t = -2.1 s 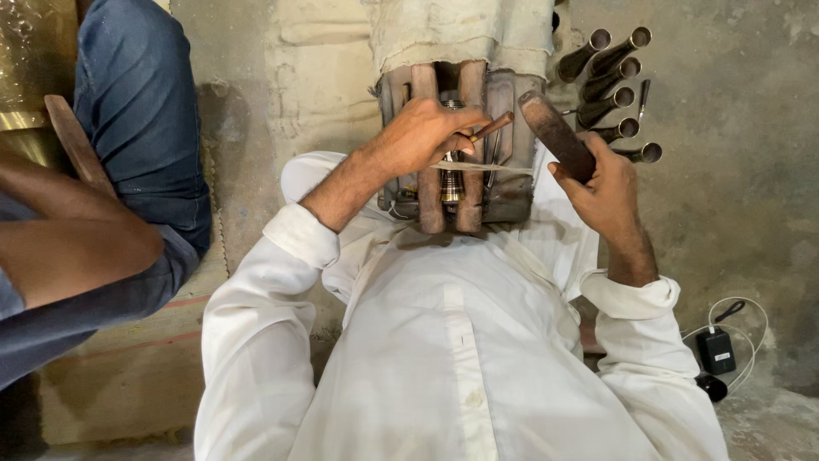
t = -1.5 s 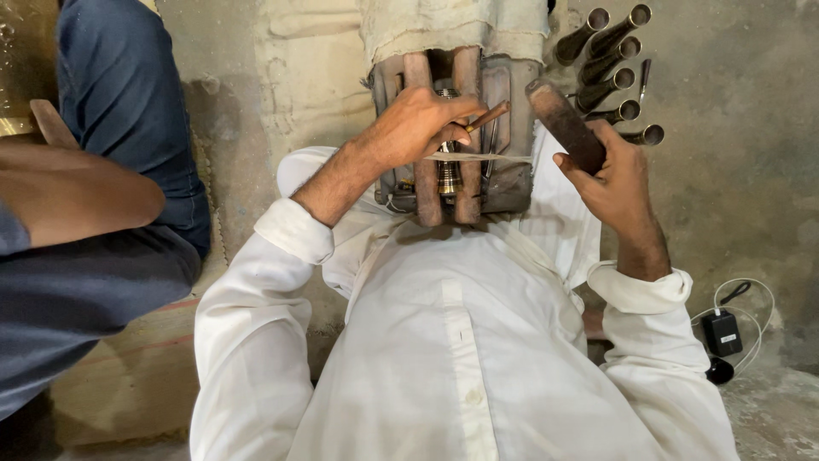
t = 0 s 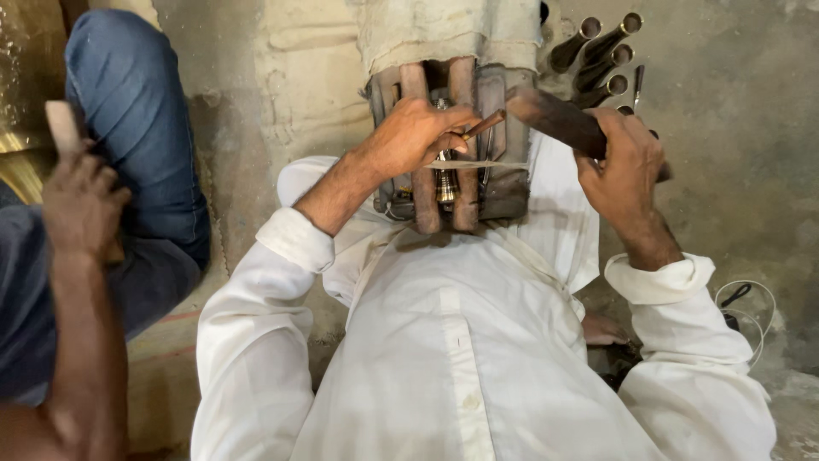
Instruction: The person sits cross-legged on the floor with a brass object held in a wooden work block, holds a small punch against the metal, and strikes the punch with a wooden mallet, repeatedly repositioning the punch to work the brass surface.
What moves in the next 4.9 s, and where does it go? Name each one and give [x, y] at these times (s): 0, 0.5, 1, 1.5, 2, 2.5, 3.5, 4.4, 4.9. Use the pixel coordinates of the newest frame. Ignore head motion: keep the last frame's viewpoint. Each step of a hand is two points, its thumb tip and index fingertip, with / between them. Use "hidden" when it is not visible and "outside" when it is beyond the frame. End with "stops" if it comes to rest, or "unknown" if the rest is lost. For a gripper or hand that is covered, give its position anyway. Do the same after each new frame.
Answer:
dark wooden mallet stick: [578, 129] [589, 118] [607, 115] [595, 118] [530, 98] [446, 98] [550, 37] [557, 16] [575, 22]
small metal punch: [481, 125] [480, 127] [479, 131] [475, 137] [443, 93] [385, 101] [429, 101] [433, 97] [438, 94]
left hand: [466, 144]/[468, 124] [466, 145]/[475, 123] [464, 146]/[476, 123] [451, 147]/[470, 128] [449, 122]/[441, 91] [406, 127]/[393, 106] [443, 115]/[422, 92] [447, 115]/[426, 90] [447, 117]/[428, 89]
right hand: [579, 138]/[587, 118] [576, 138]/[599, 117] [585, 138]/[609, 117] [586, 138]/[605, 121] [508, 138]/[515, 111] [426, 126]/[455, 105] [544, 52]/[543, 26] [566, 37]/[560, 8] [568, 44]/[567, 17]

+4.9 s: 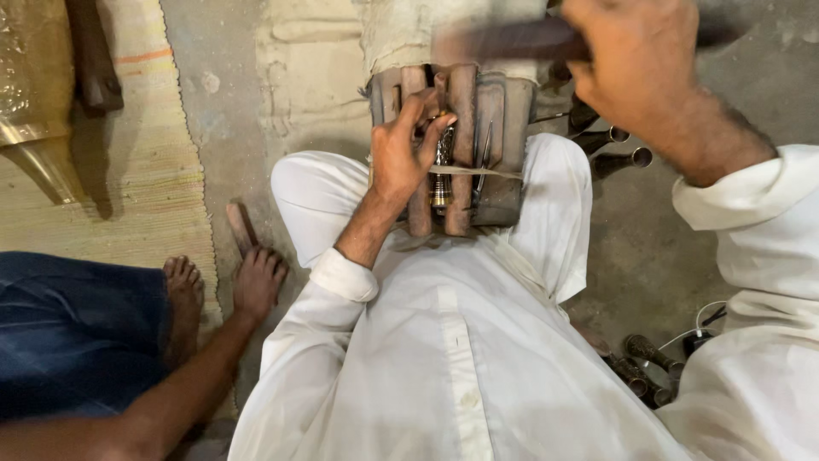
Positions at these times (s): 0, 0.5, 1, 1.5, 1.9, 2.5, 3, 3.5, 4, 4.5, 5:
dark wooden mallet stick: [582, 36] [603, 38] [581, 58] [581, 47] [588, 46] [583, 44] [600, 57] [583, 59] [587, 60] stops
small metal punch: [442, 96] [443, 95] [443, 100] [444, 99] [446, 97] [446, 96] [431, 96] [451, 99] [452, 101] stops
left hand: [449, 119]/[432, 90] [450, 116]/[436, 85] [448, 124]/[437, 94] [452, 123]/[437, 93] [452, 122]/[437, 90] [449, 119]/[439, 88] [441, 116]/[429, 89] [454, 125]/[446, 87] [452, 129]/[444, 95] [456, 126]/[449, 91] [457, 127]/[452, 93]
right hand: [574, 57]/[576, 30] [580, 44]/[577, 24] [572, 80]/[564, 41] [575, 61]/[573, 33] [576, 64]/[577, 32] [575, 68]/[580, 38] [586, 74]/[583, 48] [580, 75]/[581, 53] [579, 73]/[575, 52] [578, 66]/[577, 49] [583, 72]/[588, 54]

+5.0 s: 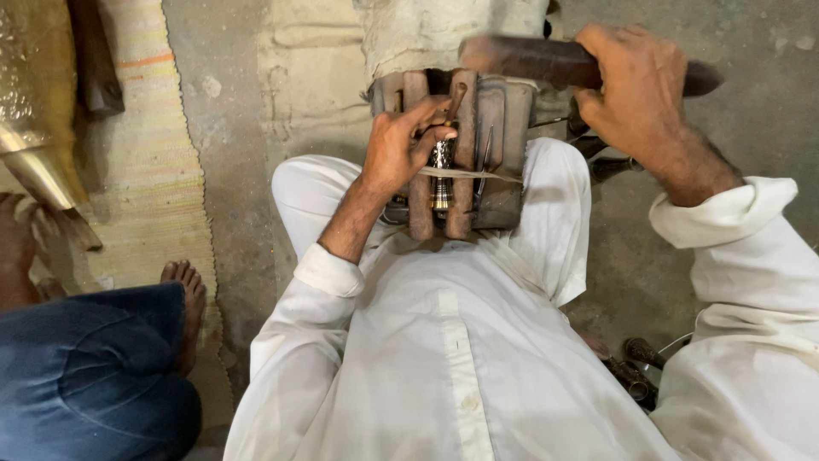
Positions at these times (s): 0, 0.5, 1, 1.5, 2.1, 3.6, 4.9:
dark wooden mallet stick: [589, 65] [599, 61] [588, 76] [587, 63] [589, 60] [589, 67] [577, 27]
right hand: [579, 77]/[584, 59] [583, 72]/[589, 50] [578, 93]/[584, 71] [584, 79]/[584, 57] [575, 74]/[578, 52] [586, 84]/[583, 62] [577, 63]/[575, 37]

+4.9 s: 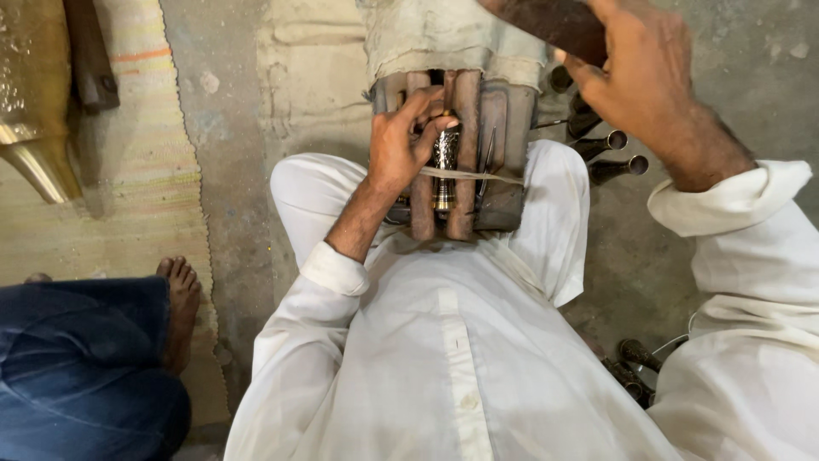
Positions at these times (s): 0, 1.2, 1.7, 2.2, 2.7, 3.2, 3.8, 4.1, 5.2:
dark wooden mallet stick: [576, 31] [553, 113] [537, 174] [496, 159] [515, 174] [541, 165] [567, 156] [591, 146] [563, 153]
small metal punch: [449, 95] [462, 85] [420, 91] [419, 146] [447, 124] [483, 144] [487, 141] [486, 144] [473, 131]
left hand: [449, 121]/[439, 85] [461, 116]/[457, 86] [429, 125]/[420, 98] [420, 178]/[415, 151] [442, 148]/[445, 120] [462, 160]/[478, 136] [464, 159]/[480, 136] [466, 161]/[483, 136] [461, 156]/[468, 127]
right hand: [575, 67]/[574, 41] [540, 147]/[553, 103] [512, 192]/[517, 183] [477, 188]/[481, 174] [492, 202]/[495, 184] [524, 186]/[538, 174] [559, 168]/[576, 149] [563, 172]/[582, 153] [555, 172]/[573, 155]

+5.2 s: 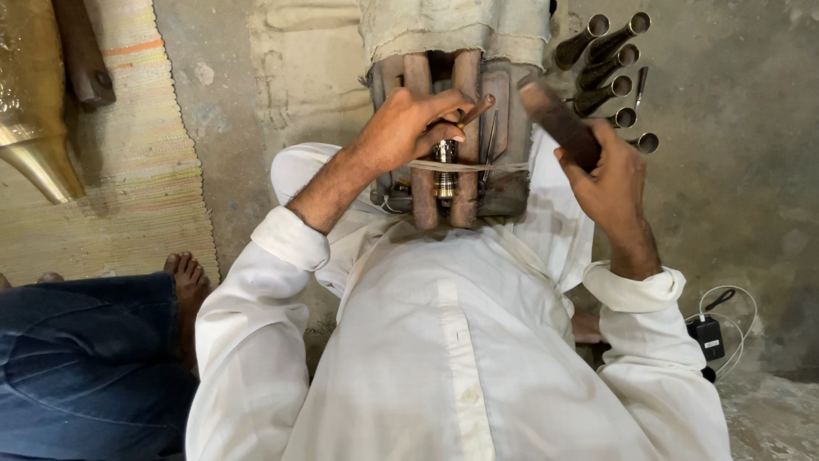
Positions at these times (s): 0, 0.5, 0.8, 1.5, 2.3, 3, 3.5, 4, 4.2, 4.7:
dark wooden mallet stick: [568, 131] [565, 117] [570, 118] [600, 78] [601, 77] [625, 86] [507, 89] [446, 85] [473, 79] [548, 79]
small metal punch: [475, 113] [456, 101] [463, 109] [462, 110] [462, 110] [451, 114] [425, 64] [385, 96] [426, 100] [442, 109]
left hand: [464, 139]/[469, 108] [453, 128]/[455, 93] [455, 133]/[460, 97] [453, 130]/[457, 102] [450, 129]/[456, 98] [442, 125]/[453, 99] [438, 92]/[430, 66] [401, 122]/[391, 96] [436, 128]/[428, 103] [451, 133]/[436, 104]
right hand: [560, 151]/[579, 132] [551, 148]/[573, 119] [559, 131]/[572, 104] [594, 93]/[592, 57] [596, 92]/[595, 60] [614, 98]/[605, 71] [491, 128]/[505, 96] [428, 115]/[463, 99] [463, 121]/[477, 89] [535, 93]/[546, 70]

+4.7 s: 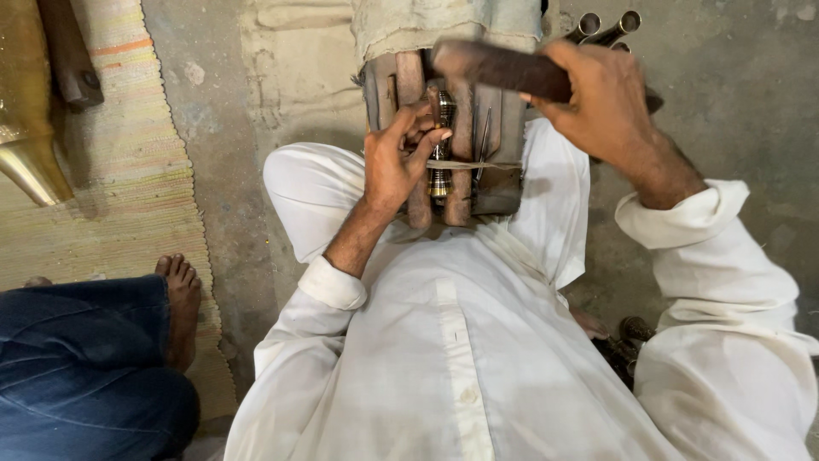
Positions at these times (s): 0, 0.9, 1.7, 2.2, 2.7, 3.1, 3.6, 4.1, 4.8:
dark wooden mallet stick: [540, 77] [593, 48] [606, 42] [603, 46] [590, 65] [599, 61] [590, 49] [593, 27] [605, 32]
small metal punch: [435, 108] [441, 108] [446, 107] [426, 99] [454, 103] [453, 103] [458, 100] [461, 103] [460, 96]
left hand: [444, 132]/[429, 102] [447, 131]/[432, 97] [449, 134]/[436, 102] [437, 117]/[424, 91] [451, 130]/[448, 99] [451, 126]/[447, 95] stops
right hand: [527, 91]/[538, 68] [574, 67]/[563, 35] [584, 57]/[575, 34] [585, 68]/[585, 34] [579, 84]/[583, 56] [589, 79]/[583, 48] [581, 67]/[593, 43] [580, 65]/[604, 40] [592, 61]/[615, 34]

